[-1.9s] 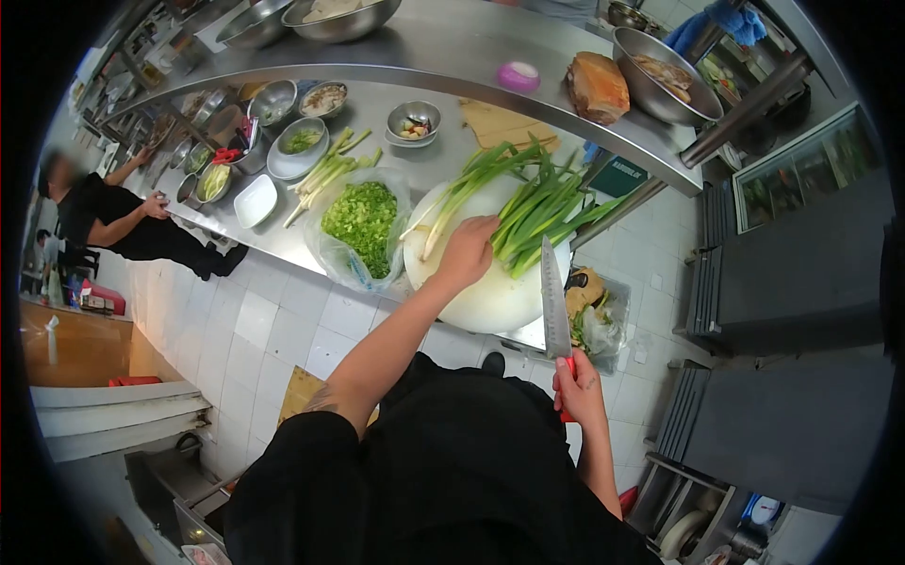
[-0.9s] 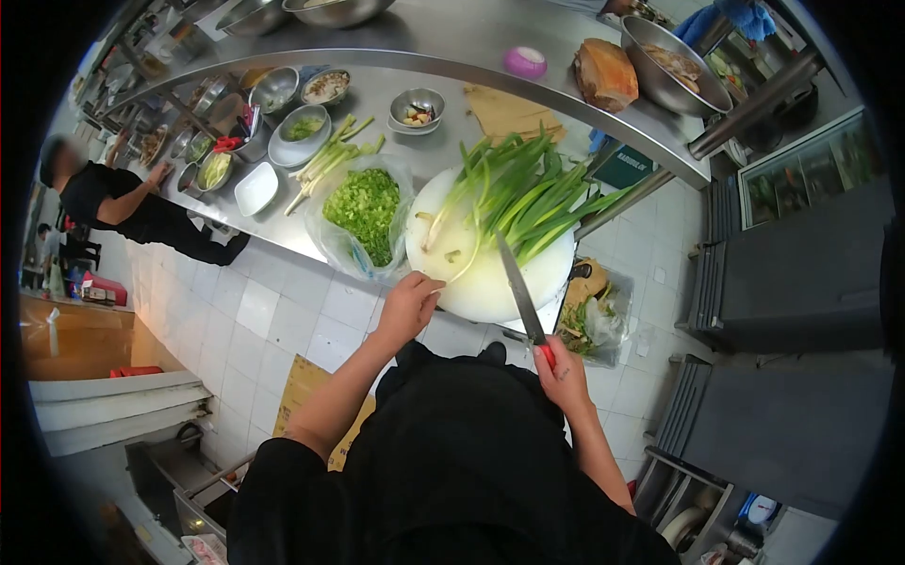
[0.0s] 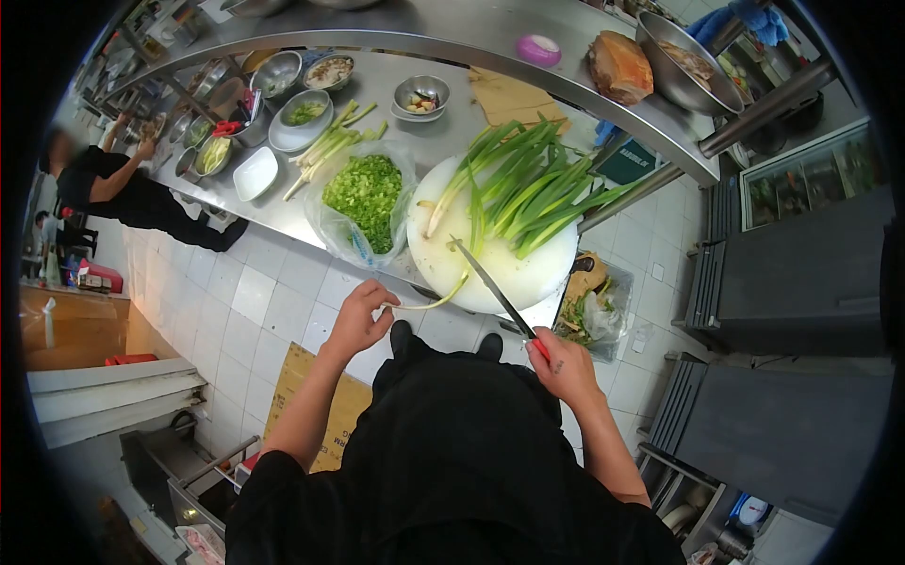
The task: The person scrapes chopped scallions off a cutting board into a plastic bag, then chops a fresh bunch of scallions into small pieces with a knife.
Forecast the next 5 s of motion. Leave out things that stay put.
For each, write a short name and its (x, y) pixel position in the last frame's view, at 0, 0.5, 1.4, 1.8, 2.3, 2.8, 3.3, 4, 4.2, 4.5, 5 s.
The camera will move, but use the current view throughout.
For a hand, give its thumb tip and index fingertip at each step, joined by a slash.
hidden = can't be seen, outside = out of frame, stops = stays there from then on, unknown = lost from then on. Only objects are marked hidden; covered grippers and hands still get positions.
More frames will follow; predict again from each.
red-handled kitchen knife: (501, 297) (504, 298) (545, 290) (590, 312) (500, 310) (564, 297) (622, 331) (611, 330) (614, 333) (610, 328) (545, 311)
single thin scallion: (465, 271) (457, 275) (447, 269) (481, 305) (430, 303) (470, 316) (493, 260) (489, 220) (480, 226) (464, 206) hidden
left hand: (386, 312)/(393, 304) (372, 290)/(380, 282) (361, 272)/(369, 266) (416, 284)/(423, 279) (359, 297)/(365, 293) (402, 298)/(411, 293) (464, 287)/(468, 271) (493, 201)/(484, 193) (485, 253)/(468, 246) (466, 249)/(454, 243) (437, 207)/(429, 196)
right hand: (531, 347)/(535, 336) (536, 343)/(546, 344) (565, 340)/(576, 342) (600, 360)/(607, 364) (531, 355)/(544, 355) (574, 348)/(578, 352) (617, 378)/(616, 386) (609, 379)/(610, 383) (606, 382)/(607, 386) (605, 375)/(607, 380) (559, 360)/(570, 365)

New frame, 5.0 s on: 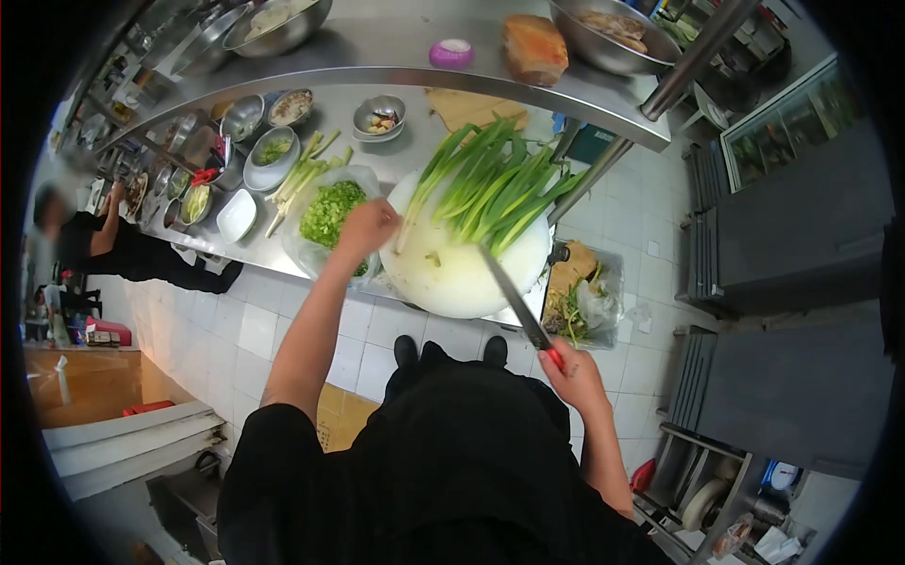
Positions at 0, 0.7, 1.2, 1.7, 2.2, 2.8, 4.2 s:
red-handled kitchen knife: (520, 308) (496, 312) (488, 313) (451, 276) (449, 271) (441, 287) (469, 302)
few scallions with white root ends: (412, 215) (404, 205) (412, 218) (415, 225) (409, 239) (409, 235) (400, 225)
left hand: (402, 223)/(394, 213) (397, 249)/(382, 240) (403, 257)/(402, 251) (409, 263)/(397, 274) (403, 275)/(393, 279) (395, 277)/(391, 280) (392, 254)/(388, 232)
right hand: (541, 355)/(554, 358) (519, 347)/(529, 353) (513, 352)/(521, 358) (474, 319)/(486, 318) (470, 303)/(484, 309) (480, 316)/(490, 310) (497, 339)/(510, 339)

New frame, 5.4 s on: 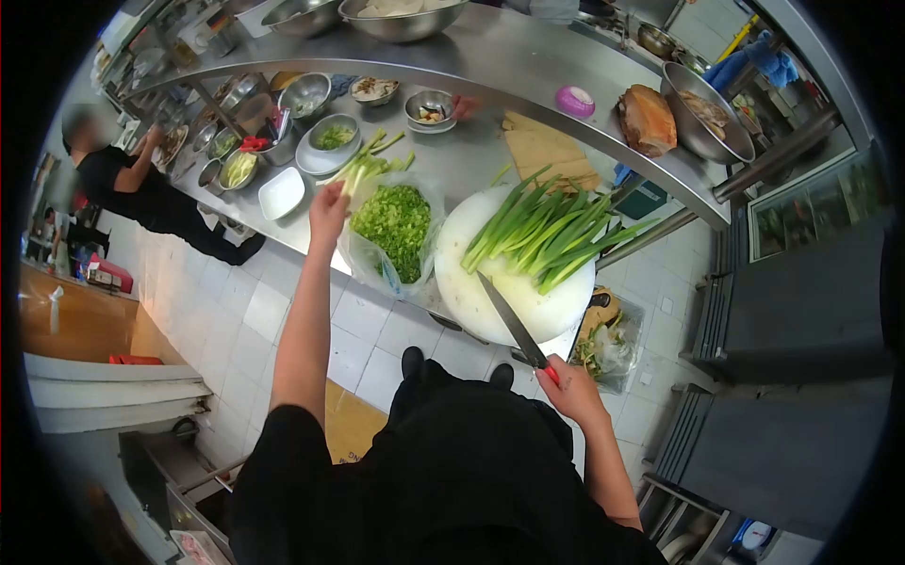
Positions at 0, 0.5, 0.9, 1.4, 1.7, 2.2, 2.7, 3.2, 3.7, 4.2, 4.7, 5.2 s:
red-handled kitchen knife: (518, 329) (565, 354) (575, 349) (606, 350) (614, 352) (604, 351) (561, 362) (602, 390) (590, 448) (631, 408) (667, 421) (656, 436)
sheet of brown paper: (549, 151) (549, 151) (549, 151) (549, 151) (549, 151) (549, 151) (549, 151) (549, 151) (545, 176) (445, 111) (671, 313) (610, 340)
left hand: (346, 195)/(345, 185) (475, 250)/(481, 221) (462, 247)/(462, 243) (473, 254)/(475, 224) (476, 241)/(469, 217) (480, 226)/(488, 200) (499, 252)/(519, 210) (520, 169)/(518, 145) (524, 171)/(523, 152) (470, 115)/(466, 99) (615, 341)/(632, 338) (587, 402)/(590, 386)
right hand: (540, 375)/(550, 374) (571, 401)/(582, 405) (588, 392)/(596, 394) (624, 392)/(632, 393) (626, 395)/(632, 397) (602, 398)/(609, 404) (555, 408)/(563, 420) (591, 434)/(597, 443) (565, 476)/(565, 484) (617, 446)/(618, 454) (662, 454)/(664, 458) (651, 467)/(653, 472)

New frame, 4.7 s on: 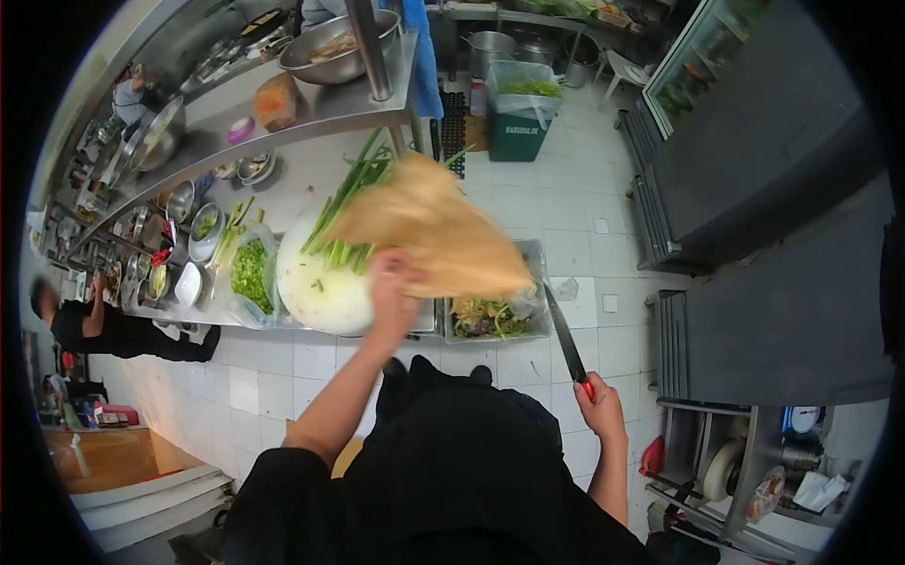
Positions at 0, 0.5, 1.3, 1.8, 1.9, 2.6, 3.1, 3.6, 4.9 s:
red-handled kitchen knife: (568, 346) (569, 367) (412, 316) (406, 331) (403, 331) (395, 354) (344, 327) (275, 336) (419, 343)
bunch of green scallion tops: (346, 212) (346, 212) (362, 208) stops
sheet of brown paper: (428, 230) (496, 282) stops
left hand: (409, 286)/(422, 275) (498, 357)/(499, 340) (328, 266)/(316, 215) (312, 293)/(306, 270) (316, 305)/(317, 288) (299, 305)/(289, 288) (284, 386)/(284, 368) (259, 400)/(260, 396) (283, 386)/(288, 382)
right hand: (577, 385)/(587, 389) (576, 404)/(585, 408) (416, 361)/(429, 368) (419, 379)/(434, 383) (422, 375)/(437, 376) (427, 393)/(440, 389) (360, 369)/(368, 369) (272, 373)/(281, 378) (421, 389)/(424, 385)

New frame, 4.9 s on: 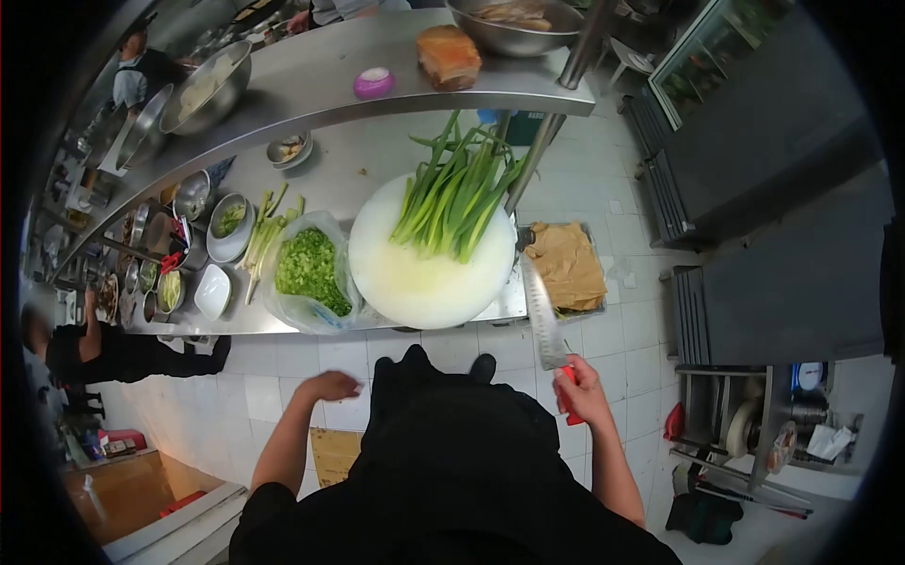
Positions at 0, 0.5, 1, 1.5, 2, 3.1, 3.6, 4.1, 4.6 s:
red-handled kitchen knife: (546, 328) (530, 327) (528, 335) (553, 298) (540, 273) (484, 230) (480, 228) (459, 228) (460, 226)
bunch of green scallion tops: (452, 195) (452, 195) (461, 198) (425, 201) (333, 355) (385, 260) (386, 261) (385, 270) (379, 280)
left hand: (354, 394)/(356, 389) (406, 223)/(401, 216) (445, 223)/(483, 244) (440, 237)/(452, 226) (370, 349)/(355, 317) (451, 265)/(415, 198) (443, 253)/(407, 198) (435, 261)/(406, 208) (426, 260)/(404, 222)
right hand: (555, 372)/(554, 367) (552, 350)/(554, 369) (533, 367)/(524, 385) (568, 334)/(564, 347) (575, 292)/(580, 300) (505, 252)/(494, 225) (503, 254)/(493, 231) (491, 262)/(478, 238) (487, 259)/(476, 233)

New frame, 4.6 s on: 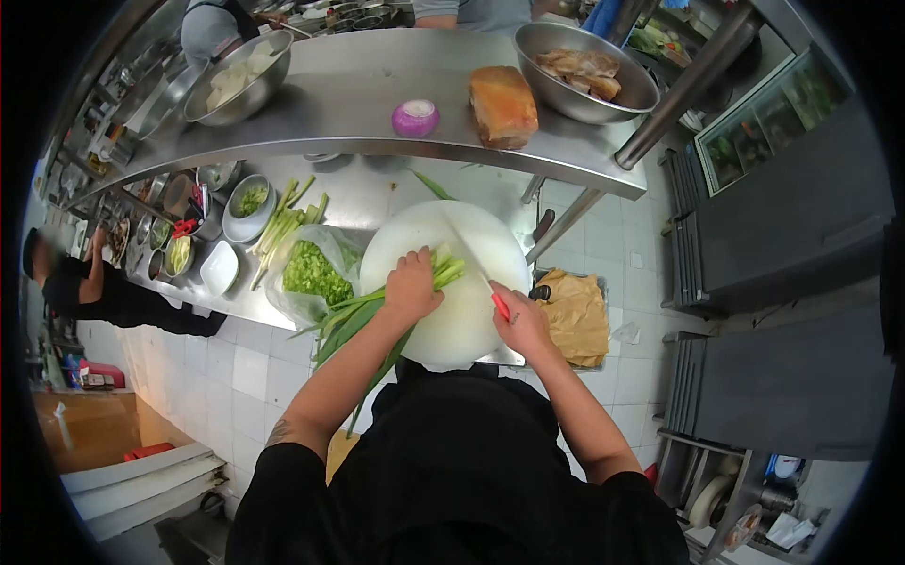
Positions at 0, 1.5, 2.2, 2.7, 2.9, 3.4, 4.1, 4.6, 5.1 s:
red-handled kitchen knife: (478, 270) (470, 247) (478, 256) (472, 287) (477, 292) (460, 271) (466, 281) (460, 275) (454, 270)
bunch of green scallion tops: (386, 304) (387, 318) (386, 318) (382, 319) stops
left hand: (437, 296)/(423, 252) (439, 306)/(440, 274) (434, 311)/(442, 285) stops
right hand: (498, 311)/(492, 282) (452, 281)/(436, 259) (496, 306)/(498, 278) (501, 323)/(511, 320) (507, 329)/(518, 326) (487, 305)/(496, 299) (498, 319)/(508, 313) (492, 310)/(500, 304) (484, 304)/(493, 298)

